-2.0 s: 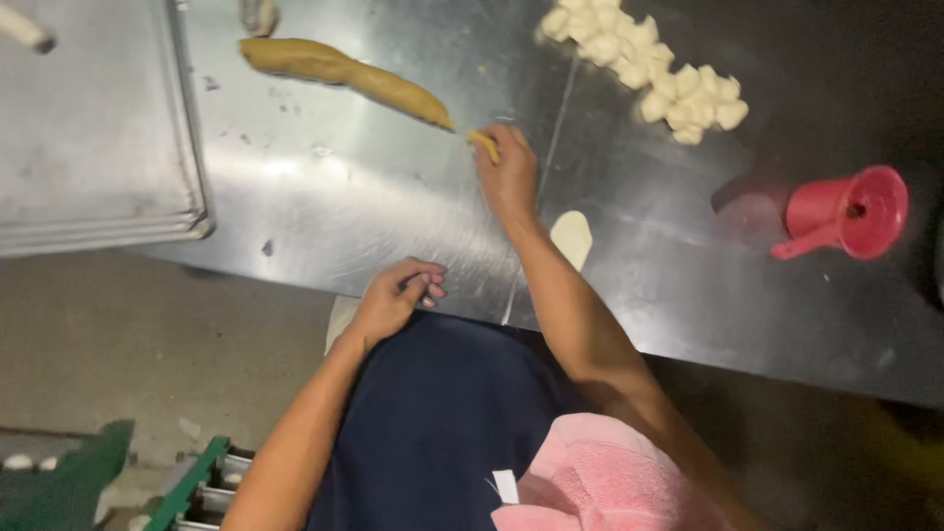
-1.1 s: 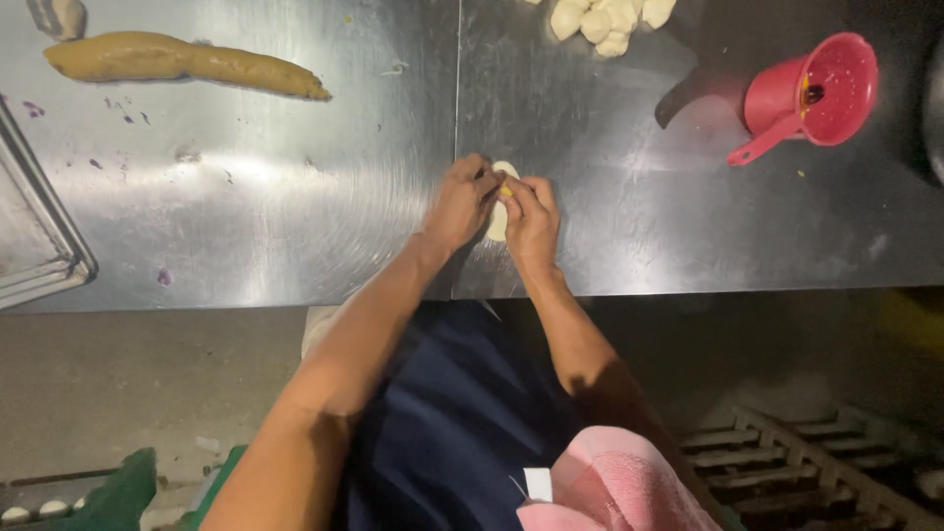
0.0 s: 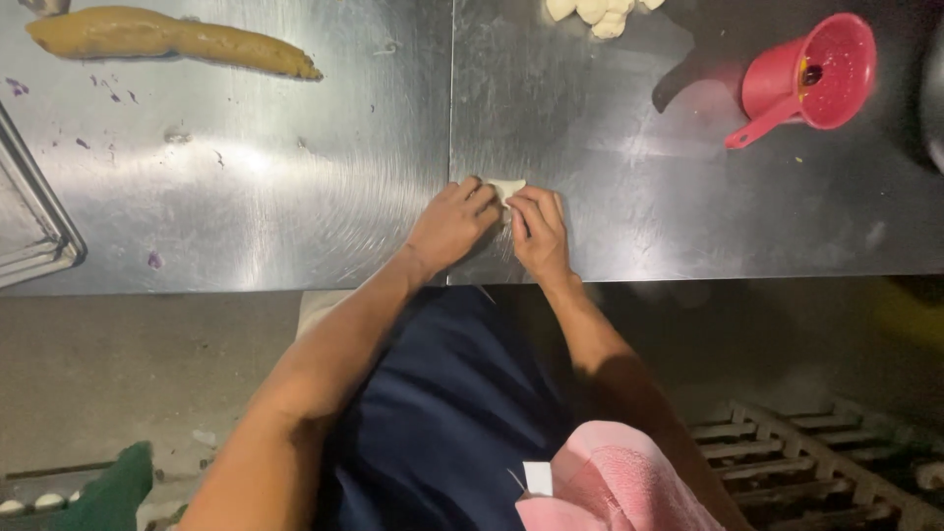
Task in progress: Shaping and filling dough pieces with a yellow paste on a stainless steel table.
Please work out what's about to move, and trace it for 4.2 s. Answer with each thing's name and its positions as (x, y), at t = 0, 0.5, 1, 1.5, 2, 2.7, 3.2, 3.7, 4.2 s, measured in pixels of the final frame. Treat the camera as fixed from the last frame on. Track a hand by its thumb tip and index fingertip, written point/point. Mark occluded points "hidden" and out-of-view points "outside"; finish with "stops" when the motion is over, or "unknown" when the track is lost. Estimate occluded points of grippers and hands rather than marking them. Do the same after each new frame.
white dough piece: (504, 193) (495, 202) (513, 202) (510, 191) (506, 189) (511, 169) (507, 189) (505, 203) (506, 194)
left hand: (487, 223)/(495, 209) (477, 199)/(474, 184) (486, 194)/(482, 189) (482, 188)/(479, 165) (482, 182)/(486, 163) (496, 177)/(494, 150) (489, 205)/(492, 180) (490, 211)/(492, 184) (493, 219)/(497, 192)
right hand: (515, 212)/(511, 198) (513, 198)/(529, 160) (506, 195)/(516, 195) (500, 185)/(505, 164) (497, 192)/(498, 167) (501, 173)/(507, 156) (495, 200)/(500, 180) (496, 221)/(499, 201) (499, 205)/(504, 188)

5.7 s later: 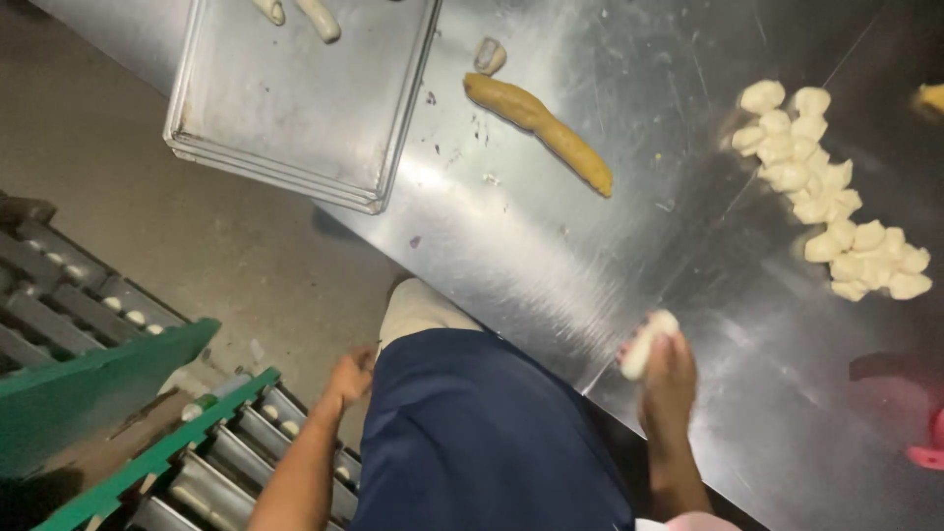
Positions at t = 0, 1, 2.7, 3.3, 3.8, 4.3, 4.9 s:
white dough piece: (649, 344) outside (327, 45) stops
white dough piece: hidden hidden (761, 167) (618, 282) hidden hidden (610, 303)
left hand: (374, 361)/(372, 350) (183, 301)/(188, 295) (331, 376)/(332, 367) (415, 240)/(425, 225) (466, 222)/(476, 204) (465, 217)/(475, 202) (461, 212)/(469, 198)
right hand: (660, 334)/(648, 315) outside (740, 171)/(763, 154) (632, 277)/(640, 265) (648, 247)/(668, 229) (650, 262)/(662, 245) (653, 247)/(672, 223)

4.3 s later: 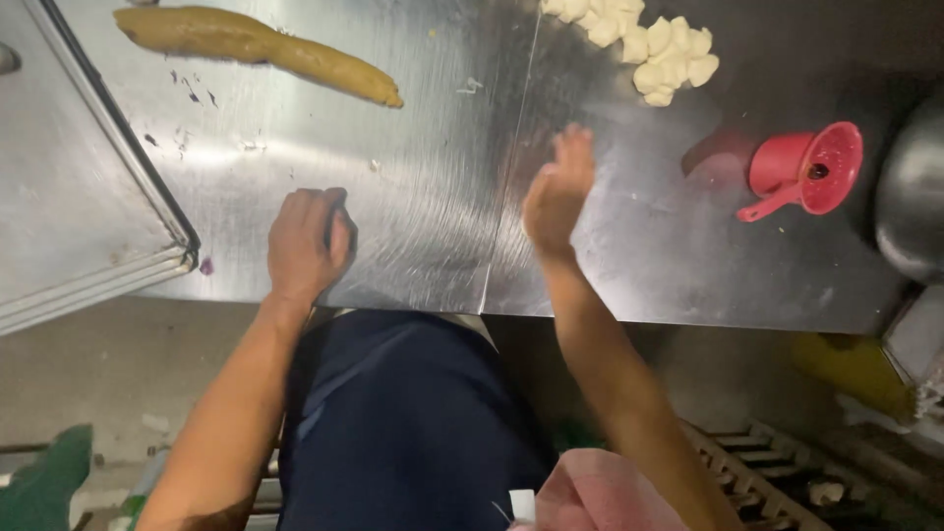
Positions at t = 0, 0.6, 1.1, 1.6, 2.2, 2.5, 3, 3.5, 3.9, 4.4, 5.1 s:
small piece of yellow paste: hidden hidden hidden hidden (390, 97) (548, 199) (527, 187) (521, 188) (516, 188) hidden hidden
left hand: (338, 216)/(339, 194) (330, 212)/(330, 192) (327, 212)/(322, 188) (325, 215)/(318, 197) (316, 206)/(310, 190) (300, 210)/(297, 195) (301, 203)/(297, 190) (520, 194)/(524, 181) (504, 183)/(507, 163) (515, 191)/(517, 173) (506, 232)/(515, 208)
right hand: (553, 164)/(557, 137) (549, 144)/(558, 110) (546, 115)/(552, 87) (391, 114)/(403, 68) (391, 99)/(385, 78) (530, 203)/(541, 182) (517, 202)/(536, 173) (529, 194)/(531, 177) (522, 195)/(527, 162) (521, 188)/(529, 170) (540, 217)/(538, 202)

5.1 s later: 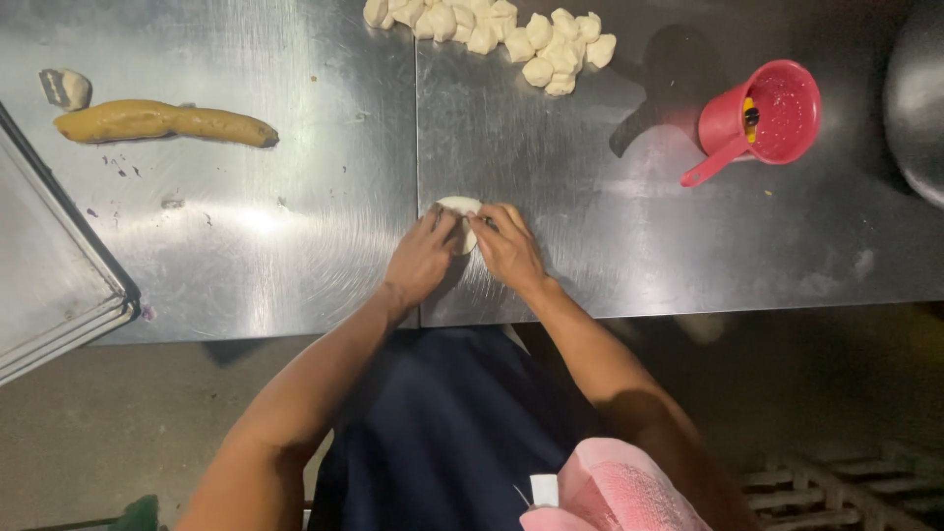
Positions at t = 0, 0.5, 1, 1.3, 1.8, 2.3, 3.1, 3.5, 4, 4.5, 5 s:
white dough piece: (462, 218) (465, 223) (470, 216) (474, 221) (470, 224) (471, 222) (474, 224) (475, 223) (479, 232) (477, 233) (478, 222)
left hand: (450, 247)/(458, 225) (451, 217)/(442, 201) (458, 207)/(456, 201) (460, 211)/(456, 200) (456, 213)/(455, 192) (461, 216)/(461, 195) (467, 207)/(471, 188) (467, 213)/(471, 197) (470, 226)/(470, 209) (467, 232)/(472, 211) (469, 227)/(467, 204)
right hand: (478, 230)/(471, 215) (480, 218)/(490, 207) (472, 214)/(480, 209) (475, 212)/(480, 202) (479, 222)/(488, 208) (474, 219)/(472, 212) (478, 210)/(484, 196) (478, 216)/(485, 201) (478, 230)/(484, 213) (475, 231)/(478, 216) (476, 225)/(480, 208)

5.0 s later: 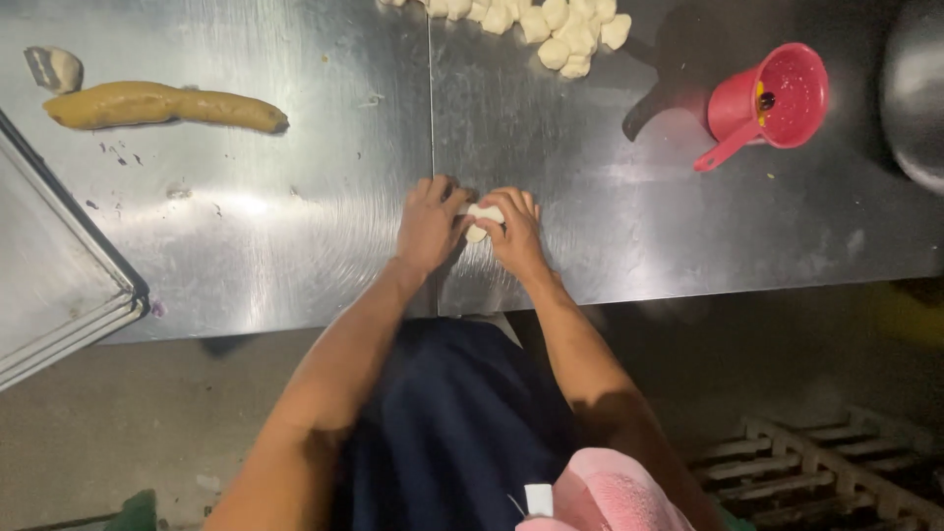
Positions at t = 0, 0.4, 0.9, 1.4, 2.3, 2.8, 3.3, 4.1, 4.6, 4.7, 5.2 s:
white dough piece: (482, 218) (473, 226) (467, 224) (468, 235) (466, 273) (468, 275) (450, 225) (421, 304) (236, 295) (129, 290) outside
left hand: (472, 221)/(470, 198) (473, 230)/(472, 208) (472, 237)/(473, 203) (469, 250)/(473, 210) (366, 265)/(373, 242) (354, 286)/(364, 264) (349, 292)/(359, 270) (413, 295)/(410, 275) (190, 286)/(185, 257) (89, 287)/(84, 259) (83, 427)/(85, 430)
right hand: (479, 219)/(483, 202) (488, 188)/(480, 187) (485, 192)/(480, 190) (478, 198)/(476, 195) (460, 290)/(471, 248) (459, 267)/(471, 225) (451, 210)/(464, 168) (423, 305)/(416, 288) (229, 284)/(220, 280) (119, 268)/(121, 280) outside

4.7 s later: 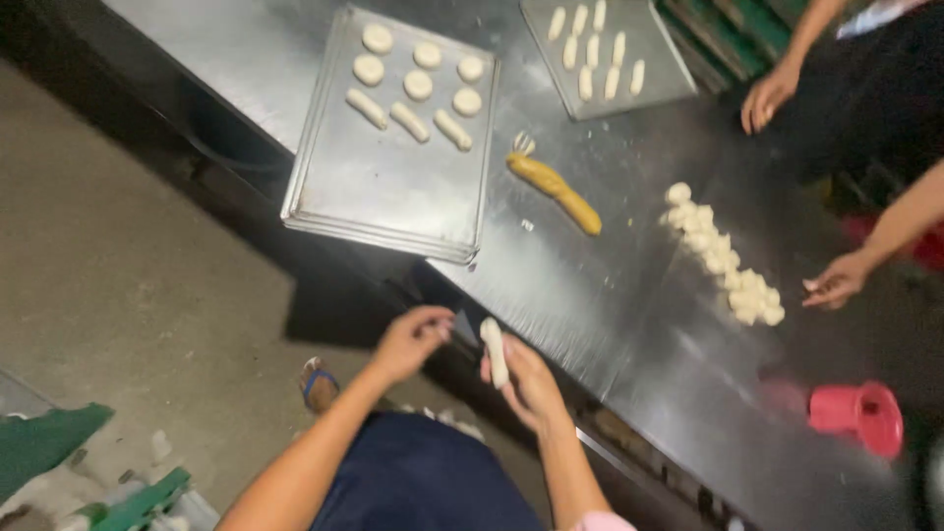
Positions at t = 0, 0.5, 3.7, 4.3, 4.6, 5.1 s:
white dough piece: (494, 353) (413, 199) hidden hidden hidden hidden
white dough piece: hidden hidden hidden (676, 323) (685, 319) (624, 378)
white dough piece: hidden hidden hidden (666, 311) (668, 312) (615, 361)
left hand: (443, 329)/(449, 313) (240, 394)/(233, 396) (590, 364)/(599, 345) (589, 348)/(599, 322) (586, 346)/(592, 320) (590, 349)/(600, 324)
right hand: (508, 341)/(488, 343) (414, 192)/(411, 184) outside (676, 322)/(700, 305) (681, 320)/(693, 312) (622, 376)/(629, 370)

